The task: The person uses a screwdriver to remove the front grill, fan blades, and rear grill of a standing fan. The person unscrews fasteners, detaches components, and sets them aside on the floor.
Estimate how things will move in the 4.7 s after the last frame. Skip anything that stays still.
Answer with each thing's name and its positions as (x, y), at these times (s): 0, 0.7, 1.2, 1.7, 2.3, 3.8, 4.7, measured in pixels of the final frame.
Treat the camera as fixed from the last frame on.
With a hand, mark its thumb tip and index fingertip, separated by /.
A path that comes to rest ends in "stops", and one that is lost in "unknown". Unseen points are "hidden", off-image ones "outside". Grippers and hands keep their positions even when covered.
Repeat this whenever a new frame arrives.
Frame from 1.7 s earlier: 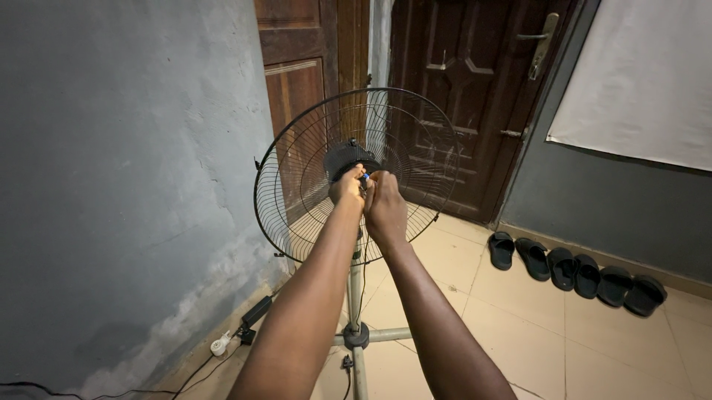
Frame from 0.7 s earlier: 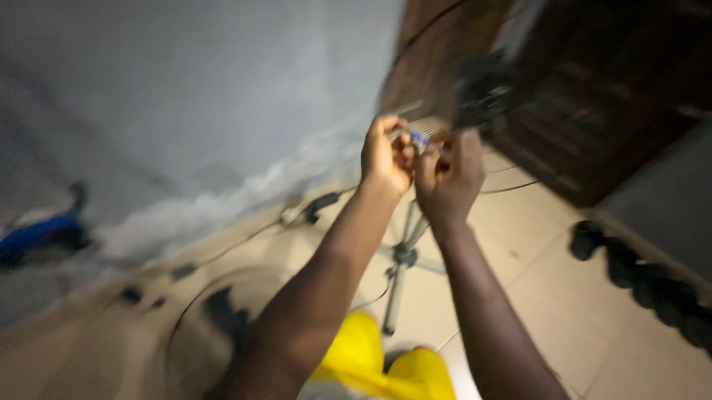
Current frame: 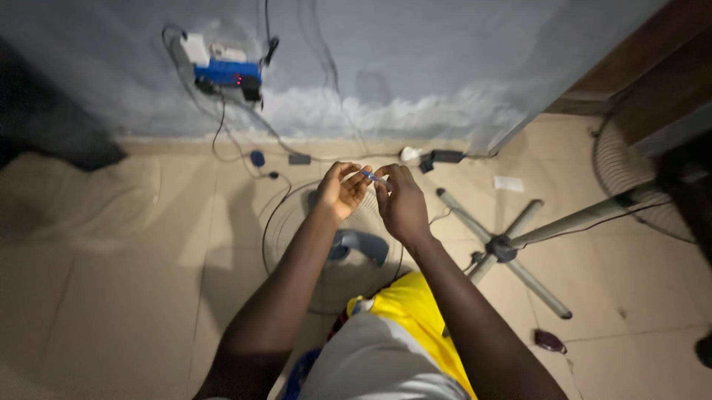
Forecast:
small blue and clear screwdriver: (369, 176) (377, 215) (398, 224) (501, 253) outside outside (533, 395)
left hand: (346, 164)/(355, 168) (359, 208)/(364, 213) (380, 217)/(383, 221) (488, 239)/(486, 243) (625, 377)/(618, 378) (593, 383)/(593, 380) (574, 365)/(562, 370)
right hand: (377, 185)/(381, 173) (381, 219)/(386, 214) (406, 226)/(410, 226) (507, 258)/(508, 256) (628, 398)/(617, 395) (592, 392)/(588, 388) (528, 383)/(521, 383)

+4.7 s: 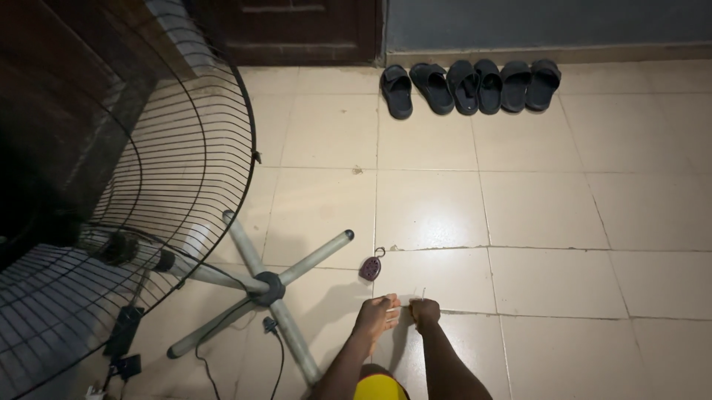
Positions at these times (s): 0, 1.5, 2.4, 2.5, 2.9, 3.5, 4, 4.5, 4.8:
small blue and clear screwdriver: (422, 298) (181, 262) (17, 236) (12, 237) (18, 236) (3, 237) (14, 232) (48, 192) (62, 190)
left hand: (390, 297)/(395, 298) (101, 279)/(139, 247) outside outside outside/(8, 209) outside/(32, 177) outside/(25, 181) outside/(16, 179) outside/(11, 189)
right hand: (412, 298)/(411, 307) (175, 288)/(173, 244) (24, 253)/(15, 214) (18, 258)/(15, 214) (31, 257)/(22, 219) (36, 262)/(11, 216) (28, 251)/outside (84, 208)/(82, 226) (89, 204)/(81, 230)

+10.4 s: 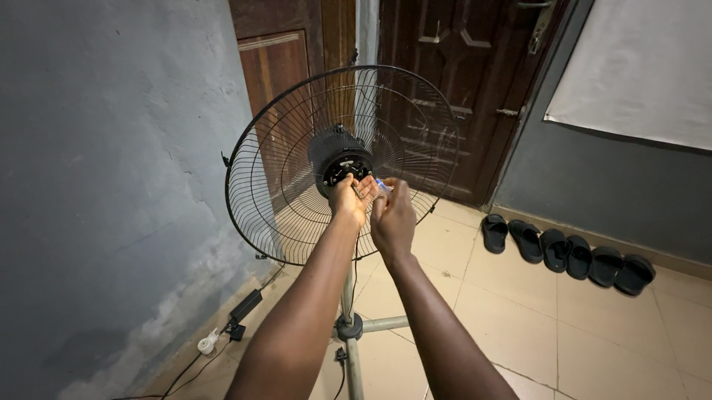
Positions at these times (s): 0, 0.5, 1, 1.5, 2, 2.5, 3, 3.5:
small blue and clear screwdriver: (382, 184) (384, 185) (379, 185) (380, 185) (385, 194) (391, 204) (451, 265) (496, 326)
small metal screw: hidden hidden hidden hidden hidden (357, 213) (392, 256) (465, 314)
left hand: (347, 175)/(359, 179) (349, 176)/(355, 182) (349, 175)/(356, 183) (350, 175)/(357, 182) (348, 178)/(356, 186) (337, 187)/(364, 196) (366, 230)/(406, 235) (437, 269)/(475, 295)
right hand: (383, 192)/(389, 183) (389, 190)/(394, 185) (383, 196)/(387, 188) (381, 200)/(385, 189) (396, 198)/(395, 196) (413, 207)/(405, 206) (429, 257)/(435, 267) (468, 318)/(470, 314)

